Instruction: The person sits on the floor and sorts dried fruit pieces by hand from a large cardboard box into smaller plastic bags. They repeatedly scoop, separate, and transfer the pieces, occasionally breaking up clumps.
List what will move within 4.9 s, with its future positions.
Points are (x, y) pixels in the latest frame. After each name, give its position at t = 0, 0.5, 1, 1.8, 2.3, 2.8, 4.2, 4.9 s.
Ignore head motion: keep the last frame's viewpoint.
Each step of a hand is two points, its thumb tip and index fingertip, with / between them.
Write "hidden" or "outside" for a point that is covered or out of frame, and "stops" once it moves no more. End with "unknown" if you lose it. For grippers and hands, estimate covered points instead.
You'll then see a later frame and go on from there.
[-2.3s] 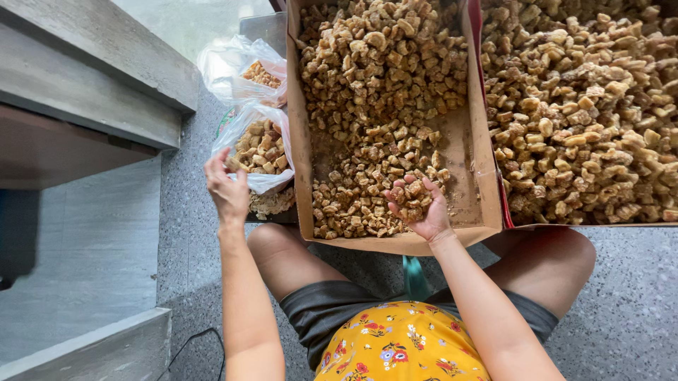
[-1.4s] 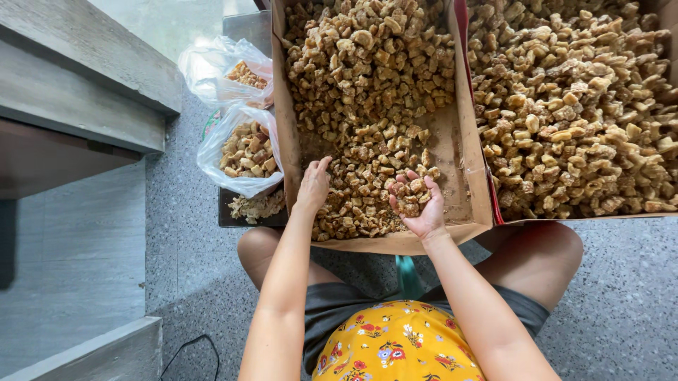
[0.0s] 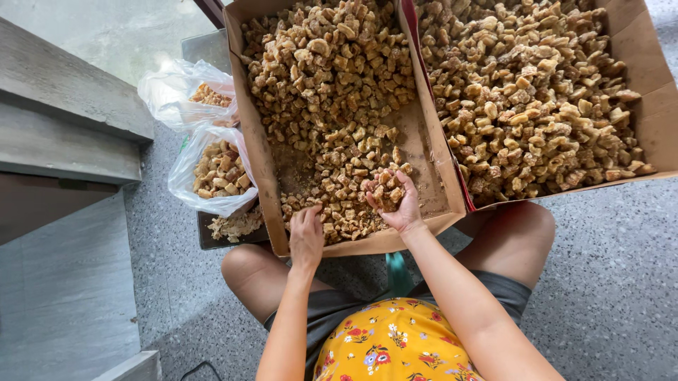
handful of dried fruit pieces: (388, 192) (498, 70) hidden hidden hidden hidden hidden hidden
handful of dried fruit pieces: hidden hidden hidden hidden hidden hidden (371, 197) (392, 187)
left hand: (318, 218)/(319, 206) (317, 212)/(315, 202) (312, 214)/(311, 200) (317, 218)/(304, 171) (322, 223)/(304, 186) (312, 230)/(299, 205) (363, 200)/(372, 188) (356, 208)/(357, 190)
right hand: (398, 171)/(389, 169) (550, 47)/(504, 55) (437, 122)/(432, 123) (407, 168)/(406, 169) (407, 167)/(404, 170) (406, 168)/(404, 169) (381, 174)/(359, 178) (407, 173)/(394, 168)

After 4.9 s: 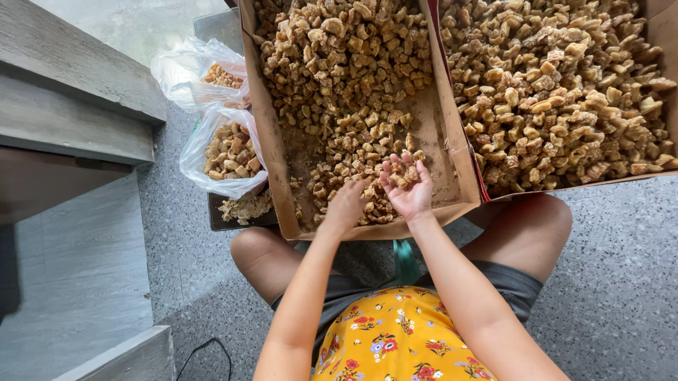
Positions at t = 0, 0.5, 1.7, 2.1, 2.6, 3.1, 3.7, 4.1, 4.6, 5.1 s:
handful of dried fruit pieces: (403, 175) (398, 177) (396, 187) (395, 185) (392, 185) stops
left hand: (366, 195)/(367, 177) (345, 204)/(345, 195) (331, 189)/(316, 161) (331, 196)/(325, 168) (319, 185)/(321, 171) (376, 188)/(383, 171) (345, 186)/(344, 166) (356, 194)/(358, 181) (363, 190)/(365, 180) (347, 183)/(348, 168)
right hand: (420, 161)/(406, 156) (418, 159)/(399, 157) (406, 163)/(393, 163) (406, 164)/(395, 165) (407, 162)/(391, 161) (396, 163)/(375, 165) (402, 165)/(393, 162) (411, 162)/(394, 162) (416, 158)/(391, 159) (411, 159)/(387, 160)

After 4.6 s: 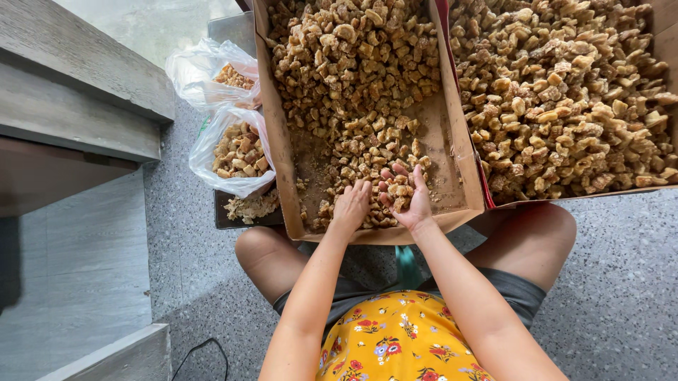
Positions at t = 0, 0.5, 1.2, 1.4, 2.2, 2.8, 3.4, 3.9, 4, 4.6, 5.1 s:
handful of dried fruit pieces: hidden hidden hidden hidden hidden hidden (320, 168) (395, 190) (405, 191) (406, 190) (391, 192)
left hand: (367, 194)/(369, 184) (352, 186)/(353, 172) (342, 192)/(345, 180) (341, 210)/(339, 202) (339, 206)/(337, 195) (351, 156)/(360, 140) (325, 169)/(326, 156) (374, 177)/(374, 154) (348, 165)/(350, 147) (336, 179)/(335, 174) (343, 173)/(348, 166)
right hand: (421, 165)/(396, 164) (416, 165)/(392, 165) (409, 167)/(396, 170) (417, 162)/(400, 168) (573, 18)/(563, 24) (421, 171)/(416, 172) (416, 169)/(410, 169) (401, 169)/(386, 175) (409, 161)/(395, 168) (418, 164)/(406, 168) (406, 165)/(384, 169)

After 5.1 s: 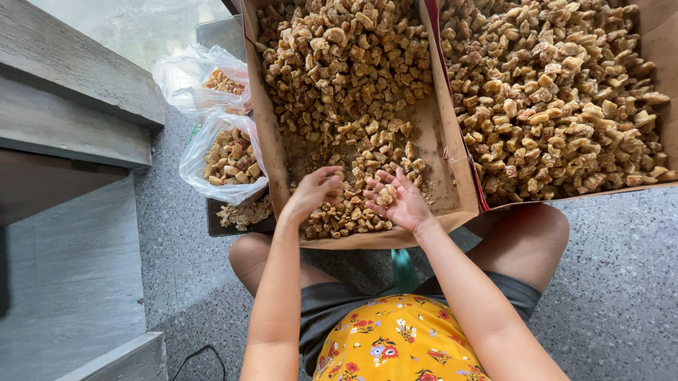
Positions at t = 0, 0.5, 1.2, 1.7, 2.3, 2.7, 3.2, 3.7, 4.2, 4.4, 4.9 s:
handful of dried fruit pieces: (386, 195) (405, 193) (406, 190) (405, 188) (393, 186) (392, 194) (395, 188) (540, 104) hidden hidden hidden
left hand: (337, 176)/(342, 169) (353, 158)/(356, 144) (369, 175)/(368, 165) (385, 207)/(382, 177) (322, 169)/(347, 178) (391, 172)/(394, 166) (336, 212)/(330, 206) (333, 209)/(331, 202) (328, 203)/(330, 192) (287, 130)/(283, 119) (303, 45)/(285, 35)
right hand: (400, 167)/(378, 171) (413, 169)/(404, 172) (419, 169)/(408, 168) (420, 167)/(410, 167) (413, 164)/(391, 163) (408, 163)/(377, 167) (405, 167)/(392, 166) (564, 78)/(558, 81) (554, 51)/(560, 41) (434, 46)/(437, 34) (387, 29)/(406, 11)

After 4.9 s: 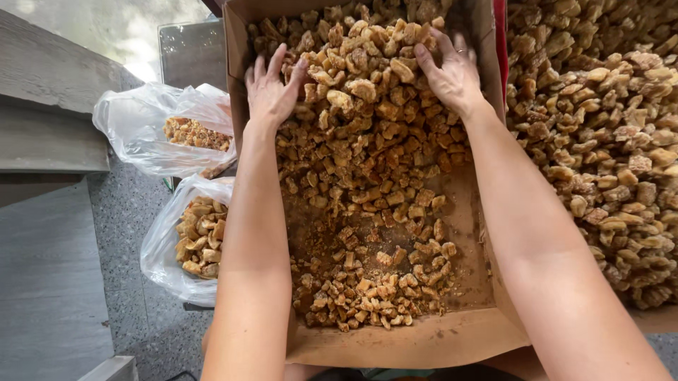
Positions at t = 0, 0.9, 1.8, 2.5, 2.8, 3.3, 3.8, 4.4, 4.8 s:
left hand: (305, 62)/(280, 41) (328, 192)/(326, 166) (353, 164)/(347, 147) (361, 258)/(354, 221) (344, 177)/(325, 152) (336, 249)/(337, 228) (357, 254)/(355, 232) (373, 255)/(366, 236) (370, 257)/(369, 241)
right hand: (413, 50)/(436, 24) (404, 182)/(397, 156) (369, 159)/(363, 133) (413, 232)/(411, 206) (427, 204)/(426, 189) (395, 259)/(404, 230) (380, 252)/(373, 232) (383, 263)/(381, 243) (379, 267)/(373, 248)

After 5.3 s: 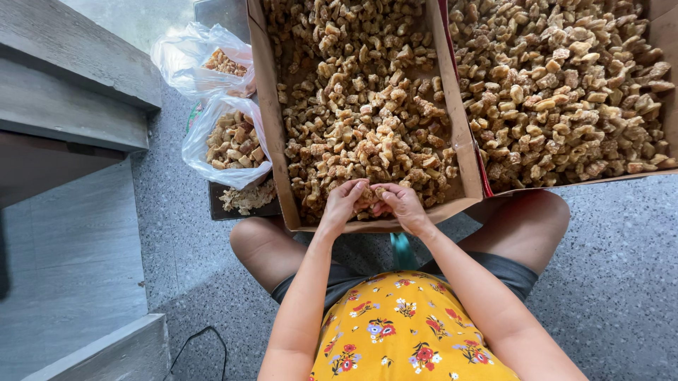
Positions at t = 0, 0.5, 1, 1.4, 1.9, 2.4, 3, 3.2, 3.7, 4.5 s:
clump of dried fruit pieces: (370, 194) (370, 192) (375, 193) (377, 198) (400, 199) (381, 191) (384, 192) (386, 197) (399, 192) (401, 181)
left hand: (361, 182)/(369, 180) (357, 185)/(365, 176) (370, 196)/(369, 183) (368, 199)/(370, 186) (332, 166)/(332, 157) (365, 183)/(367, 185) (374, 181)/(376, 185) (367, 178)/(379, 185) (360, 153)/(360, 138) (348, 160)/(353, 166)
right hand: (381, 193)/(372, 187) (374, 202)/(370, 185) (373, 202)/(372, 185) (373, 205)/(370, 188) (400, 183)/(401, 190) (384, 188)/(379, 182) (382, 190)/(377, 190) (389, 187)/(383, 188) (407, 172)/(393, 171) (414, 160)/(401, 161)

